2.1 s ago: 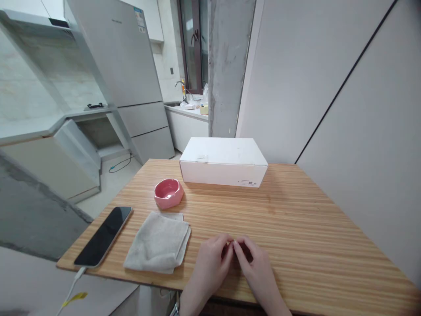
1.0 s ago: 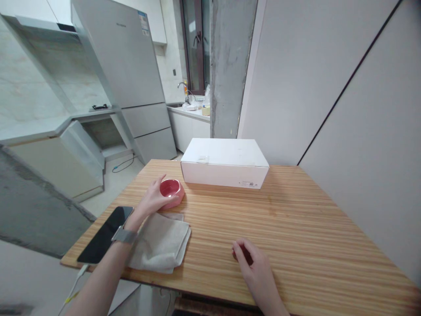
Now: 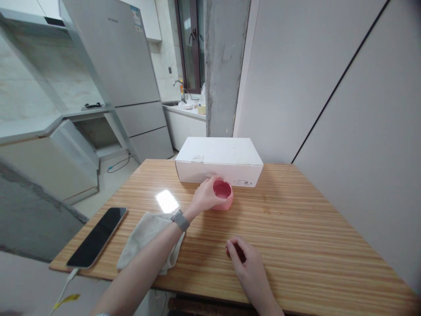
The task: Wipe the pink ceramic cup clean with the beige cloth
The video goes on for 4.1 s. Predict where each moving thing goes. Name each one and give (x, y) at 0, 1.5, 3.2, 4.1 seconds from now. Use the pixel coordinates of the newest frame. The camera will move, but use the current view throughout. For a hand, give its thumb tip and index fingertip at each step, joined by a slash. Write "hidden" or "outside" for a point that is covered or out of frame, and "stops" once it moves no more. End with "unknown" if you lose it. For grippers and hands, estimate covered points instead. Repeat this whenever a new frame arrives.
pink ceramic cup: (222, 194) (218, 194) (221, 195) (221, 204)
beige cloth: (151, 239) (151, 240) (229, 179) (231, 189)
left hand: (228, 201)/(223, 180) (164, 267)/(173, 250) (232, 209)/(215, 179) (222, 193)/(222, 185)
right hand: (228, 242)/(228, 255) (226, 242)/(226, 254) (235, 190)/(231, 179) (224, 205)/(218, 196)

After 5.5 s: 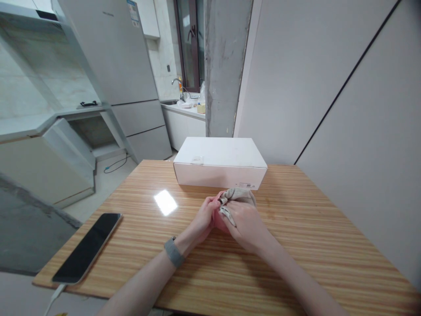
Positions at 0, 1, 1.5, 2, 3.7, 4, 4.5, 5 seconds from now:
right hand: (220, 211)/(218, 214) (222, 212)/(222, 218) (220, 224)/(217, 225) (223, 213)/(221, 213) (221, 213)/(219, 212) (220, 224)/(220, 226) (223, 214)/(223, 215) (219, 218)/(221, 223)

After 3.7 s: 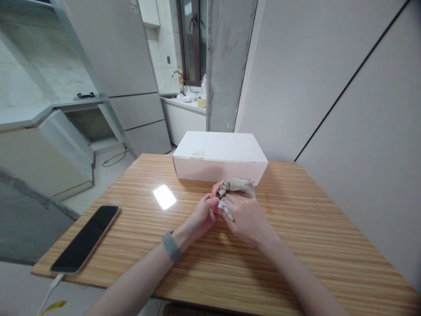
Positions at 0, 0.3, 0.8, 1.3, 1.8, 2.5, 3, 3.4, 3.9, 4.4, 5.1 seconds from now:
pink ceramic cup: (222, 200) (219, 213) (224, 201) (223, 211) (218, 214) (222, 206) (220, 210) (219, 214) (221, 209) (219, 214) (219, 213)
beige cloth: (236, 191) (231, 199) (239, 192) (233, 198) (231, 199) (236, 194) (236, 197) (232, 201) (235, 199) (231, 202) (234, 199)
left hand: (222, 198)/(226, 193) (218, 194)/(225, 198) (220, 197)/(225, 196) (220, 195)/(230, 194) (212, 188)/(227, 198) (220, 194)/(229, 186) unknown
right hand: (221, 207)/(219, 207) (220, 218)/(220, 220) (223, 208)/(223, 209) (218, 212)/(221, 217) (216, 215)/(219, 218) (220, 208)/(220, 210) (220, 210)/(219, 212) (220, 223)/(218, 222) (219, 212)/(220, 214) (219, 224)/(217, 220) (221, 224)/(220, 221)

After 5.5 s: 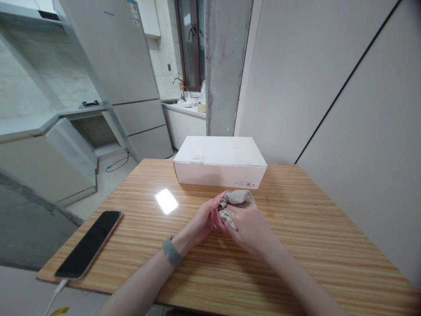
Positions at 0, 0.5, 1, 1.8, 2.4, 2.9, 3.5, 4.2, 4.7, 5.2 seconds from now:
pink ceramic cup: (222, 212) (220, 219) (223, 213) (223, 208) (222, 205) (224, 208) (225, 212) (231, 213) (226, 206) (232, 216)
beige cloth: (237, 202) (232, 206) (238, 200) (238, 198) (242, 199) (256, 190) (243, 194) (244, 191) (236, 188) (241, 190)
right hand: (221, 215)/(222, 218) (220, 228)/(219, 227) (223, 217)/(225, 219) (221, 215)/(221, 215) (227, 206)/(223, 213) (270, 184)/(262, 178) (244, 190)/(235, 194) (249, 191)/(243, 194) (240, 196)/(237, 193) (249, 192)/(242, 195)

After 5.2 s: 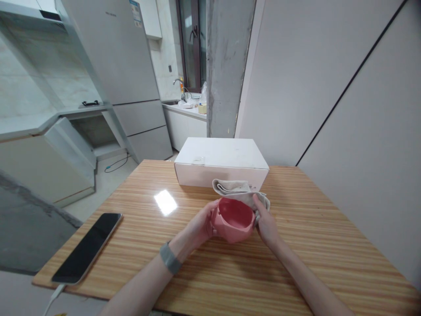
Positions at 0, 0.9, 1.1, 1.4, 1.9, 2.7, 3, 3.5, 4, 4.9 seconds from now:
pink ceramic cup: (234, 219) (232, 215) (226, 207) (235, 218) (229, 209) (229, 209) (236, 229) (226, 209) (236, 224) (235, 226)
left hand: (220, 202)/(230, 205) (218, 203)/(228, 205) (217, 202)/(226, 197) (218, 201)/(233, 210) (219, 206)/(228, 202) (219, 205)/(227, 201) (220, 205)/(233, 212) (214, 198)/(225, 198) (221, 206)/(234, 211) (220, 206)/(230, 211)

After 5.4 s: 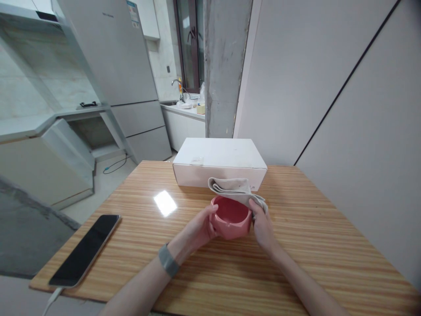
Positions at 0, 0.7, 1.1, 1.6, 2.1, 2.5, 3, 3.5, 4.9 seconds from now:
pink ceramic cup: (231, 217) (227, 209) (235, 223) (224, 207) (228, 219) (220, 206) (230, 213) (217, 201) (226, 204)
beige cloth: (238, 191) (238, 191) (240, 193) (236, 191) (235, 192) (235, 191) (239, 189) (249, 191) (242, 194)
left hand: (218, 206)/(227, 204) (220, 206)/(228, 197) (219, 208)/(228, 213) (217, 205)/(219, 202) (220, 208)/(221, 206) (214, 199)/(221, 195) (218, 204)/(223, 210) (203, 193)/(215, 192) (211, 197)/(220, 197)
right hand: (247, 197)/(240, 199) (247, 198)/(240, 197) (251, 197)/(245, 199) (245, 199)/(239, 195) (239, 203)/(233, 201) (240, 198)/(235, 202) (244, 195)/(240, 201) (258, 190)/(253, 187) (248, 195)/(237, 191)

